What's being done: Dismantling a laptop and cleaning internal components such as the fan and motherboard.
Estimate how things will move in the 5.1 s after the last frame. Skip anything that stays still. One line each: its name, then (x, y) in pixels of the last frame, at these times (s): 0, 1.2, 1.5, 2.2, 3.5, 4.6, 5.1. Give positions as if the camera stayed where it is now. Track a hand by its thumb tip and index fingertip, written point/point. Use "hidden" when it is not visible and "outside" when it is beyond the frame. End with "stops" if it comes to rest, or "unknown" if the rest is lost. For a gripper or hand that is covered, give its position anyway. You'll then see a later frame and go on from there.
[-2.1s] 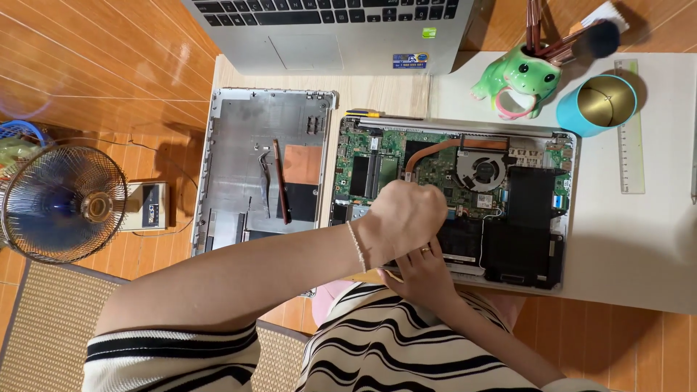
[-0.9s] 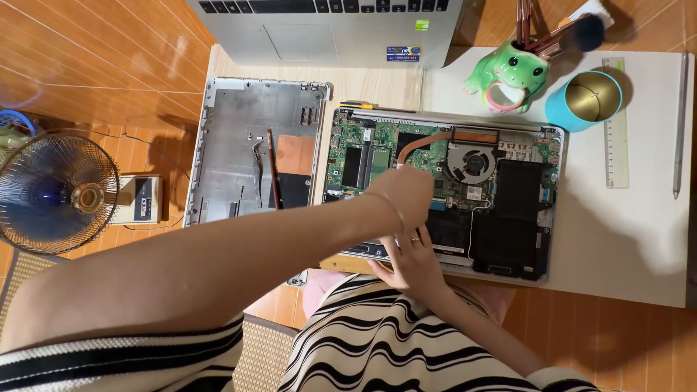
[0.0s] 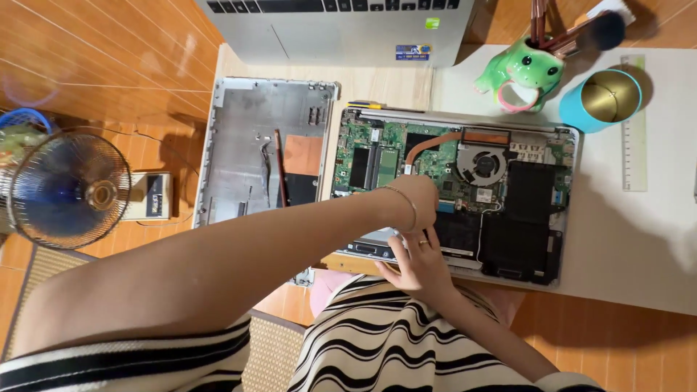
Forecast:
yellow and red screwdriver: hidden hidden hidden (312, 187) (380, 221) hidden hidden
left hand: (418, 225)/(409, 223) (409, 228)/(402, 223) (414, 244)/(412, 237) (330, 193)/(332, 170) (384, 223)/(376, 221) (399, 222)/(386, 221) (406, 231)/(404, 230)
right hand: (379, 263)/(392, 241) (376, 261)/(391, 241) (380, 265)/(387, 244) (411, 240)/(418, 218) (393, 272)/(397, 242) (393, 276)/(399, 247) (392, 275)/(403, 252)

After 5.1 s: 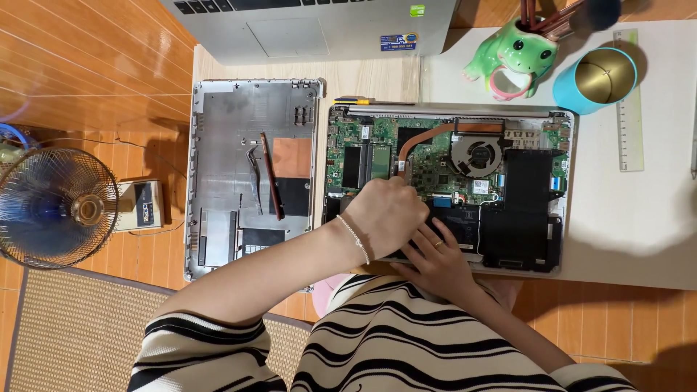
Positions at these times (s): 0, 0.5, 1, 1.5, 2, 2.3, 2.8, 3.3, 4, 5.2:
yellow and red screwdriver: hidden hidden hidden (326, 195) (351, 267) (370, 271) (334, 246) (343, 241) (347, 235) (385, 289)
teal tin cup with gold interior: (596, 81) (596, 81) (596, 81) (596, 81) (596, 81) (596, 81) (596, 81) (583, 86) (592, 93) (464, 237)
left hand: (404, 219)/(401, 219) (429, 214)/(403, 218) (398, 236)/(397, 233) (325, 203)/(326, 189) (346, 259)/(342, 246) (369, 269)/(367, 259) (341, 245)/(338, 236) (350, 244)/(347, 232) (351, 241)/(349, 226) (408, 300)/(386, 269)
right hand: (393, 263)/(402, 240) (393, 264)/(400, 240) (395, 261)/(400, 239) (406, 229)/(410, 205) (408, 263)/(406, 240) (409, 264)/(407, 239) (533, 148)/(578, 117) (512, 106)/(562, 62) (557, 122)/(643, 74) (450, 288)/(503, 213)

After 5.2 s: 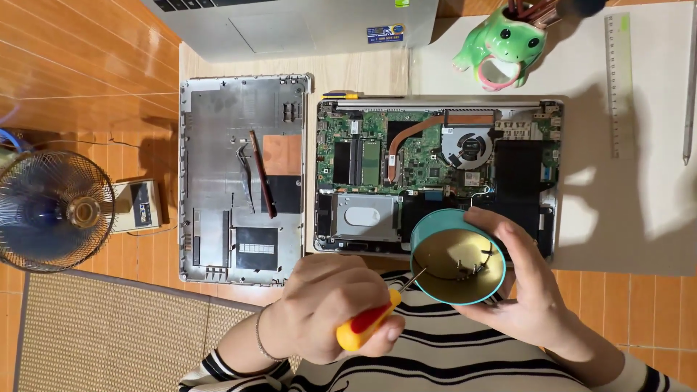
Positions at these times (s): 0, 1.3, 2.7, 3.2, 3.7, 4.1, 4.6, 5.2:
yellow and red screwdriver: (377, 314) (362, 294) (345, 244) (351, 249) (356, 254) (394, 266) hidden hidden
teal tin cup with gold interior: (457, 257) (473, 234) (567, 76) stops
left hand: (400, 323)/(376, 293) (381, 303)/(360, 278) (350, 239)/(343, 237) (357, 245)/(348, 242) (367, 249)/(354, 244) (401, 267)/(393, 255) (397, 262)/(396, 259) (407, 272)/(423, 253)
right hand: (448, 298)/(499, 226) (456, 267)/(511, 194) (413, 278)/(407, 265) (402, 273)/(403, 253) (401, 265)/(402, 248) (405, 267)/(409, 255) (415, 267)/(416, 257) (415, 274)/(411, 260)

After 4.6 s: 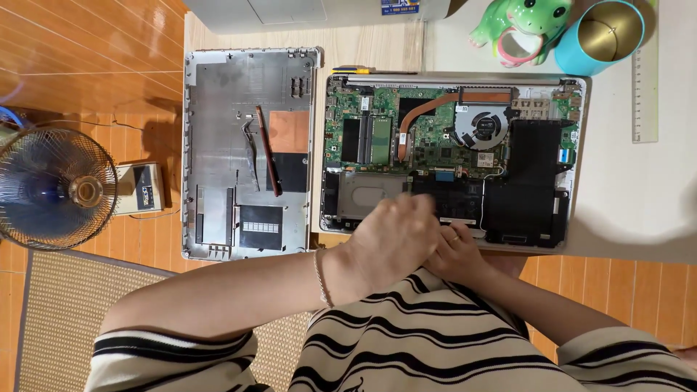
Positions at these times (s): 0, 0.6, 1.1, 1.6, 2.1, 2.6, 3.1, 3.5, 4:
left hand: (406, 238)/(405, 235) (416, 250)/(432, 231) (423, 248)/(456, 238) (416, 245)/(442, 218) (401, 249)/(435, 227) (404, 251)/(431, 228) (410, 251)/(433, 225) (411, 248)/(440, 217) (400, 258)/(428, 234)
right hand: (422, 248)/(424, 237) (421, 255)/(418, 241) (414, 251)/(407, 240) (418, 260)/(410, 247) (417, 256)/(414, 251) (419, 255)/(416, 243) (420, 258)/(415, 242) (423, 261)/(423, 258) (423, 259)/(422, 251)

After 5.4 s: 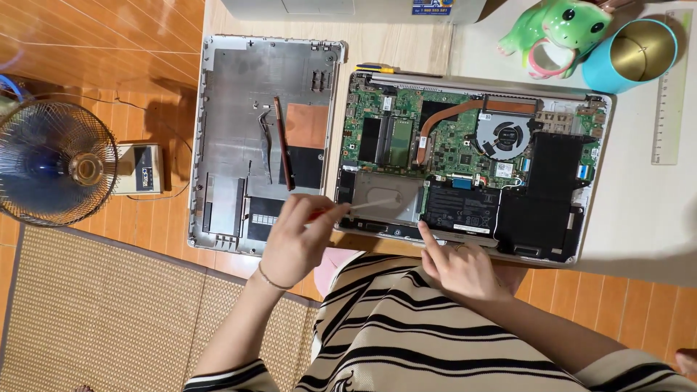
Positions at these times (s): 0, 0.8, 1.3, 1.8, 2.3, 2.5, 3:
yellow and red screwdriver: (335, 211) (303, 210) (309, 210) (308, 210) (310, 210) (310, 209) (322, 213)
left hand: (330, 227)/(347, 205) (301, 218)/(302, 202) (300, 215)/(305, 204) (299, 215)/(304, 204) (302, 214)/(307, 204) (302, 213)/(306, 203) (311, 215)/(317, 204)
right hand: (427, 251)/(423, 222) (424, 221)/(426, 217) (438, 222)/(423, 218) (443, 218)/(422, 212) (442, 218)/(423, 215) (436, 213)/(425, 209) (397, 195)/(394, 190)

